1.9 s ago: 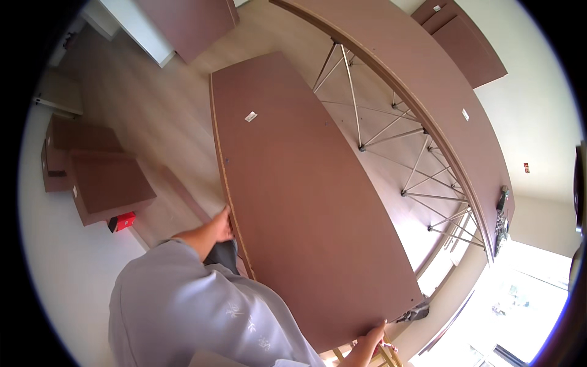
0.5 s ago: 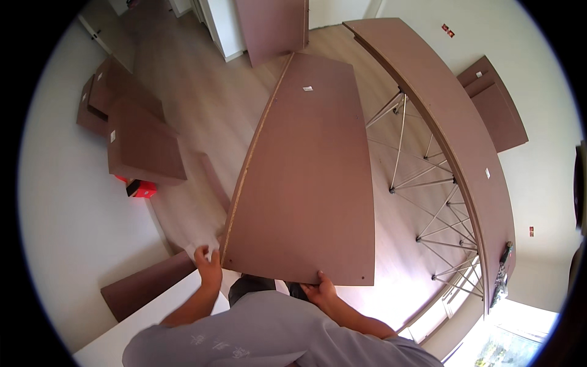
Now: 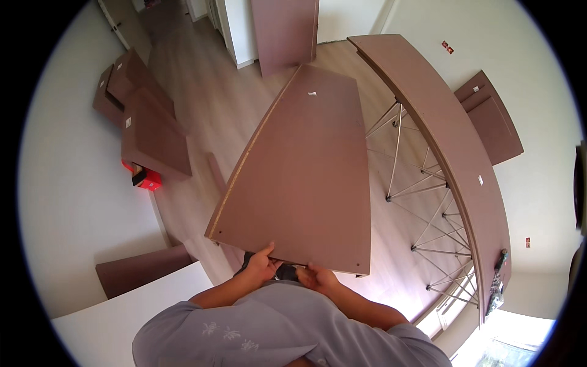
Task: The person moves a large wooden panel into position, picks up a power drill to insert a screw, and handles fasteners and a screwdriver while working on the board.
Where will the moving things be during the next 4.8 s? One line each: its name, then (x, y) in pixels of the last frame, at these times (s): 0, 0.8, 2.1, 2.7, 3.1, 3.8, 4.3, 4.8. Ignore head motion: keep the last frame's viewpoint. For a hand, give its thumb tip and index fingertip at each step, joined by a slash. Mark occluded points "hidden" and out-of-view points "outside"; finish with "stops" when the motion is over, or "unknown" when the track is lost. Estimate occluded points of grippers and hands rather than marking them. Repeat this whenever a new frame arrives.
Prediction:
large brown wooden panel: (303, 161) (253, 149) (263, 107) (286, 74) (286, 87) (292, 99) (295, 94) (295, 94)
left hand: (269, 240)/(276, 240) (179, 203)/(179, 203) (151, 182)/(152, 197) (197, 129)/(191, 139) (227, 124)/(222, 128) (230, 128)/(226, 133) (240, 136)/(238, 139) (275, 130)/(276, 130)
right hand: (311, 262)/(305, 264) (293, 189)/(288, 199) (318, 146)/(312, 159) (334, 174)/(334, 180) (317, 160)/(320, 163) (298, 145)/(302, 140) (298, 143)/(301, 138) (297, 167)/(299, 169)

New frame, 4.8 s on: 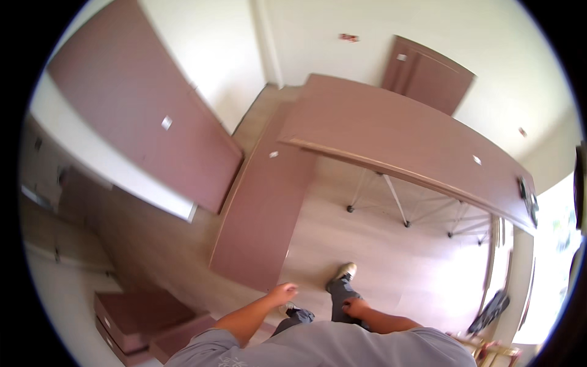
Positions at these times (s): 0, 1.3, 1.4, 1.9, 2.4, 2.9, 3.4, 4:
small bunch of connector screws: hidden hidden hidden hidden (523, 221) (525, 222) (520, 202) (494, 214)
left hand: (296, 292)/(295, 288) (447, 195)/(449, 186) (457, 195)/(459, 186) (477, 200)/(476, 187) (480, 205)/(470, 186) (477, 203)/(468, 184) (518, 194)/(518, 201) (492, 204)/(494, 208)
right hand: (344, 307)/(345, 303) (464, 293)/(461, 295) (474, 287)/(471, 290) (513, 242)/(512, 243) (522, 222)/(524, 221) (524, 222)/(524, 223) (522, 205)/(522, 201) (522, 219)/(523, 213)

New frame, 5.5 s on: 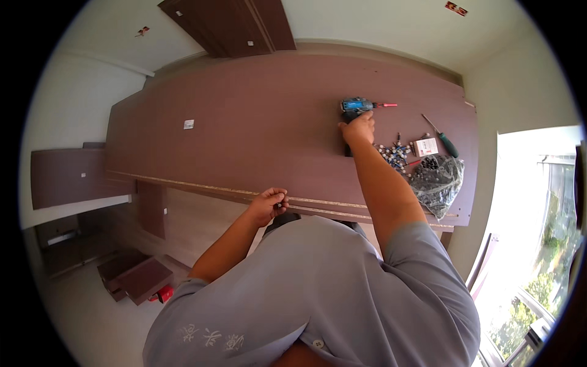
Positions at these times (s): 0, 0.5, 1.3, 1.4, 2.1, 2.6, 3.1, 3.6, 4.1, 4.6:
blue and black cordless drill: (355, 112) (361, 183) (389, 220) (390, 221) (395, 218) (390, 212) (391, 213) (375, 202) (403, 107) (396, 56)
small bunch of connector screws: (279, 203) (291, 197) (348, 200) (346, 194) (315, 191) (322, 195) (324, 192) (330, 182) (298, 158) (299, 158)
left hand: (282, 194)/(284, 193) (294, 184)/(297, 185) (354, 186)/(357, 194) (353, 180)/(359, 189) (319, 181)/(325, 180) (324, 183)/(329, 182) (325, 181)/(328, 182) (332, 171)/(336, 173) (296, 154)/(296, 150) (300, 155)/(299, 153)
right hand: (343, 126)/(373, 113) (367, 201)/(361, 182) (387, 238)/(383, 219) (388, 239)/(384, 219) (395, 234)/(397, 222) (392, 227)/(395, 218) (399, 231)/(398, 215) (379, 220)/(375, 203) (398, 111)/(399, 111) (396, 66)/(399, 67)

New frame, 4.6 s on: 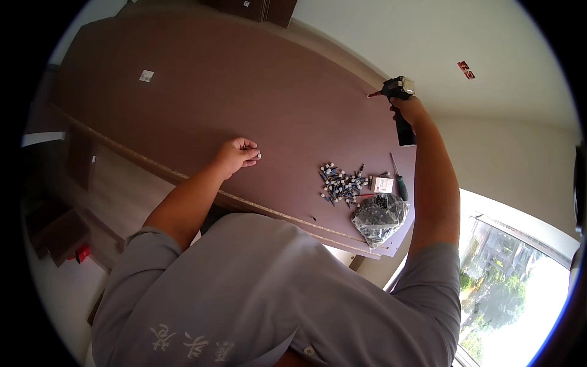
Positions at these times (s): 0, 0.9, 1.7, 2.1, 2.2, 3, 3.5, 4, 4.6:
blue and black cordless drill: (399, 95) (408, 97) (285, 257) (292, 262) (305, 264) (406, 261) (408, 254) (386, 285) (358, 282)
small bunch of connector screws: (253, 153) (253, 150) (244, 184) (257, 206) (266, 210) (271, 186) (273, 186) (310, 217) (317, 236)
left hand: (256, 150)/(256, 147) (260, 154)/(259, 147) (252, 175)/(251, 175) (267, 199)/(270, 200) (276, 206)/(282, 204) (277, 187)/(277, 176) (281, 184)/(279, 176) (312, 224)/(319, 212) (313, 246)/(330, 236)
right hand: (390, 100)/(391, 101) (398, 101)/(397, 103) (272, 269)/(277, 252) (279, 274)/(285, 264) (294, 275)/(298, 265) (399, 264)/(399, 262) (402, 258)/(402, 258) (384, 292)/(380, 281) (354, 290)/(351, 279)

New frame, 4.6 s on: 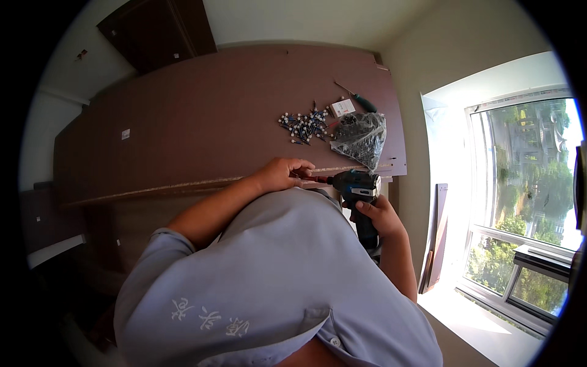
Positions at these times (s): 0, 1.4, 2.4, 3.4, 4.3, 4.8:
blue and black cordless drill: (359, 193) (389, 53) (379, 152) (414, 182) (392, 175) (341, 183)
small bunch of connector screws: (299, 172) (265, 164) (253, 182) hidden hidden hidden
handful of white-capped connector screws: (304, 125) (304, 125) (304, 125) (307, 115) (273, 113) (219, 136)
left hand: (301, 183)/(312, 167) (269, 163)/(264, 162) (251, 177)/(255, 176) (327, 136)/(321, 115) (269, 105)/(272, 111) (216, 125)/(221, 126)
right hand: (358, 201)/(352, 195) (385, 57)/(386, 59) (381, 156)/(371, 152) (413, 188)/(405, 184) (393, 181)/(385, 176) (341, 191)/(336, 183)

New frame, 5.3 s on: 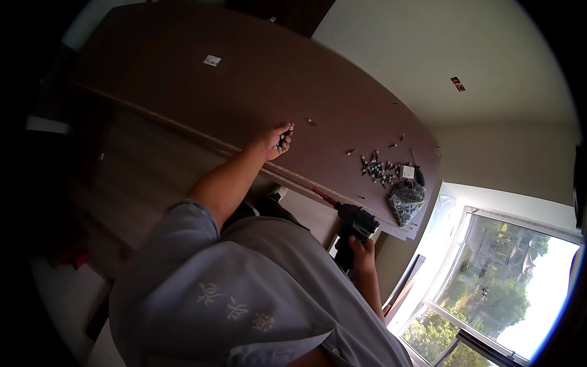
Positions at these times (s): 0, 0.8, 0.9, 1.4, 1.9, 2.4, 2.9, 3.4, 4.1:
blue and black cordless drill: (354, 228) (319, 172) (303, 167) (149, 107) (123, 85) (126, 68) (111, 73) (112, 77) (121, 49)
handful of white-capped connector screws: (284, 139) (228, 183) (212, 170) (113, 128) (100, 109) (99, 98) (84, 103) (93, 88) (103, 69)
left hand: (288, 123)/(290, 127) (236, 187)/(242, 190) (226, 174)/(228, 181) (125, 134)/(126, 132) (112, 114)/(112, 112) (107, 90)/(111, 88) (92, 95)/(96, 95) (104, 82)/(107, 82) (117, 63)/(121, 63)
right hand: (351, 236)/(346, 226) (317, 182)/(310, 174) (302, 177)/(296, 168) (144, 115)/(150, 110) (120, 90)/(123, 91) (121, 74)/(125, 75) (105, 79)/(114, 75) (105, 83)/(115, 78) (115, 53)/(122, 54)

